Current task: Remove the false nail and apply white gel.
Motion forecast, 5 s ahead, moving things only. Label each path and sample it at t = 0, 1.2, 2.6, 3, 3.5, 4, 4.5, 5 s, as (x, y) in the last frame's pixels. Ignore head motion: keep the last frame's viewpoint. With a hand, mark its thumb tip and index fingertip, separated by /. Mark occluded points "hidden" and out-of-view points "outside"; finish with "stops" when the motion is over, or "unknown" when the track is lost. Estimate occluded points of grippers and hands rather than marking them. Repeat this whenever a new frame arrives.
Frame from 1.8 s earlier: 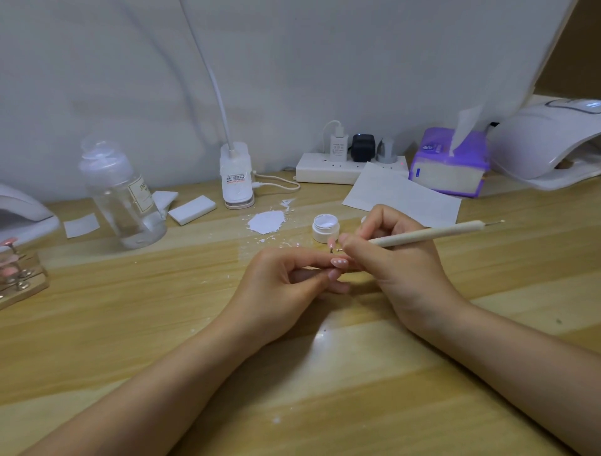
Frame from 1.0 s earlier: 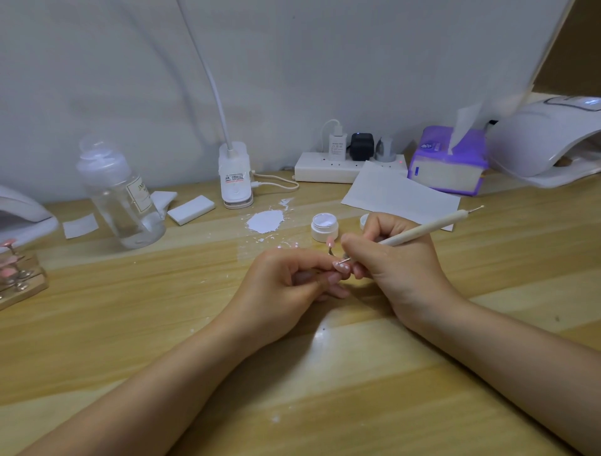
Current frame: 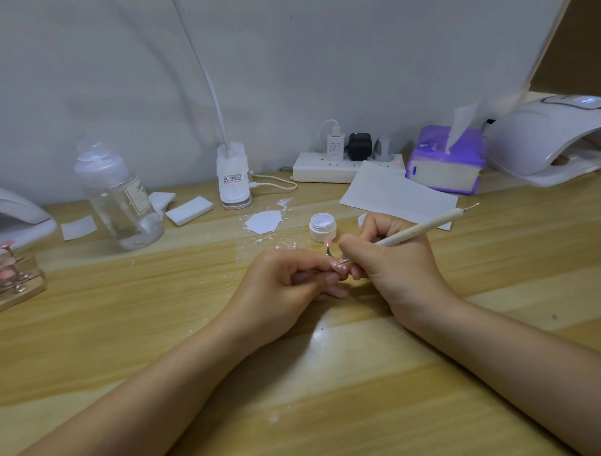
left hand: (340, 274)/(357, 275) (339, 275)/(358, 275) (331, 273)/(352, 286) stops
right hand: (336, 242)/(365, 253) (335, 243)/(364, 252) (337, 238)/(376, 241) stops

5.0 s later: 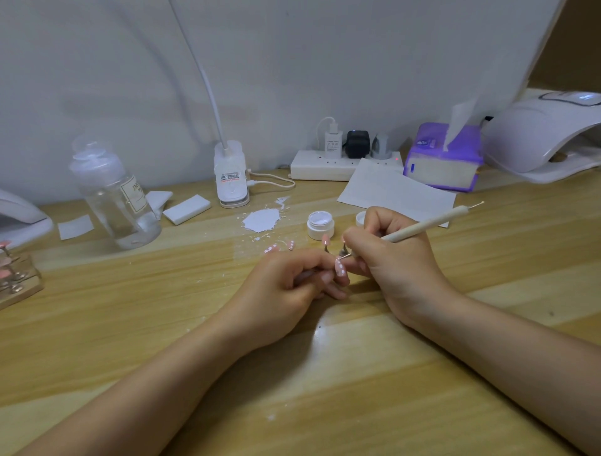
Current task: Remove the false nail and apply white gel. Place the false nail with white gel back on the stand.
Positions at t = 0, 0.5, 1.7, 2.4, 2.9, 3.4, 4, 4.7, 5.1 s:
white dotting pen: (411, 229) (410, 230) (410, 230) (411, 230) (410, 230) (424, 227) (433, 227) (432, 235) (425, 239)
pink false nail on metal holder: (339, 268) (340, 268) (340, 268) (340, 268) (340, 268) (344, 273) (302, 209) (311, 243) (310, 242)
left hand: (330, 274)/(350, 285) (330, 272)/(350, 284) (329, 273)/(349, 284) (329, 273)/(349, 285) (327, 273)/(348, 284) (347, 279)/(355, 279) (314, 217)/(313, 214) (314, 245)/(315, 208) (313, 250)/(314, 212)
right hand: (335, 233)/(372, 241) (335, 234)/(373, 242) (336, 235)/(373, 244) (335, 234)/(373, 244) (336, 233)/(374, 243) (350, 201)/(371, 231) (377, 181)/(360, 228) (356, 186)/(351, 231) (350, 191)/(346, 224)

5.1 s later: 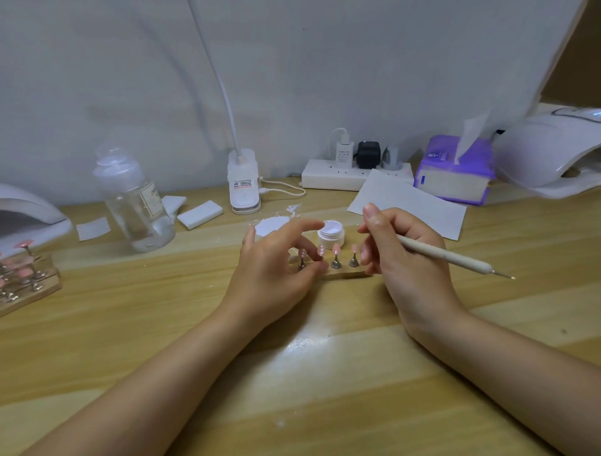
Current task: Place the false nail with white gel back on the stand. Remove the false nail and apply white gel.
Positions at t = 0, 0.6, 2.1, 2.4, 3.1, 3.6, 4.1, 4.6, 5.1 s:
white dotting pen: (437, 253) (404, 249) (396, 264) (394, 268) (432, 248) (454, 208) (374, 195) (366, 201) (367, 201)
pink false nail on metal holder: (336, 252) (336, 252) (343, 243) (337, 246) (340, 269) (347, 274) stops
left hand: (324, 259)/(326, 222) (338, 270)/(331, 218) (350, 272)/(329, 231) (342, 261)/(322, 253) (344, 265)/(360, 257) (345, 276)/(356, 286) (343, 280)/(355, 283) (332, 279)/(351, 280) (332, 279)/(353, 279)
right hand: (363, 203)/(358, 235) (339, 225)/(351, 219) (333, 249)/(345, 231) (327, 252)/(347, 230) (389, 192)/(362, 208) (398, 167)/(381, 186) (332, 177)/(354, 213) (329, 190)/(350, 218) (330, 191)/(350, 220)

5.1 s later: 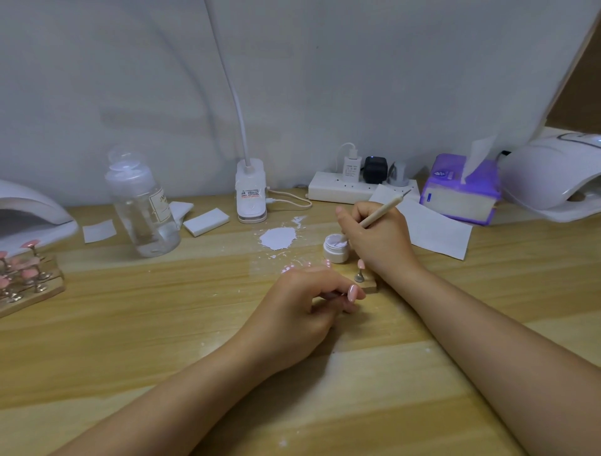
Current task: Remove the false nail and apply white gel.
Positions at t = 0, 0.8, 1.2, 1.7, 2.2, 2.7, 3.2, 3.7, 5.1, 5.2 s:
white dotting pen: (375, 216) (375, 216) (375, 217) (375, 217) (419, 198) (467, 222) (439, 265) (433, 262) stops
left hand: (338, 295)/(359, 295) (344, 292)/(361, 296) (342, 294)/(358, 296) (344, 293)/(358, 298) (351, 295)/(361, 303) (347, 298)/(359, 299) (349, 299)/(362, 307) stops
right hand: (338, 205)/(357, 235) (333, 206)/(351, 236) (336, 207)/(354, 236) (341, 208)/(358, 235) (385, 163)/(376, 190) (375, 188)/(402, 232) (349, 251)/(385, 277) (355, 266)/(389, 280) stops

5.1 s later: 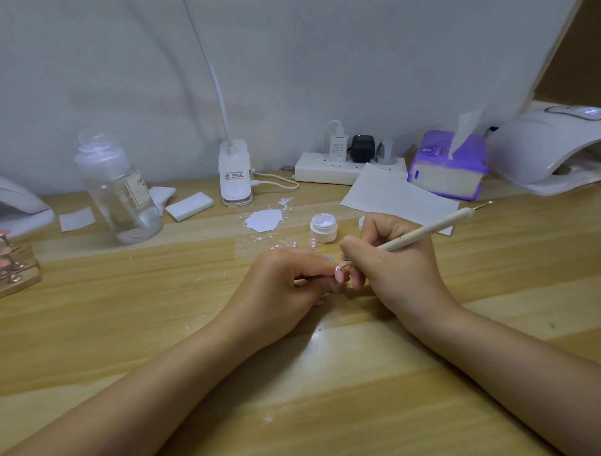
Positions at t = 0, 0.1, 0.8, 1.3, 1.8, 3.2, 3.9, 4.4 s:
white dotting pen: (415, 235) (415, 235) (415, 235) (414, 235) (415, 235) (416, 234) (429, 236) (416, 237)
right hand: (338, 244)/(368, 256) (338, 244)/(368, 256) (337, 244)/(367, 258) (340, 244)/(368, 257) (340, 243)/(371, 256) (339, 243)/(367, 255) (342, 229)/(375, 247) (338, 248)/(369, 263)

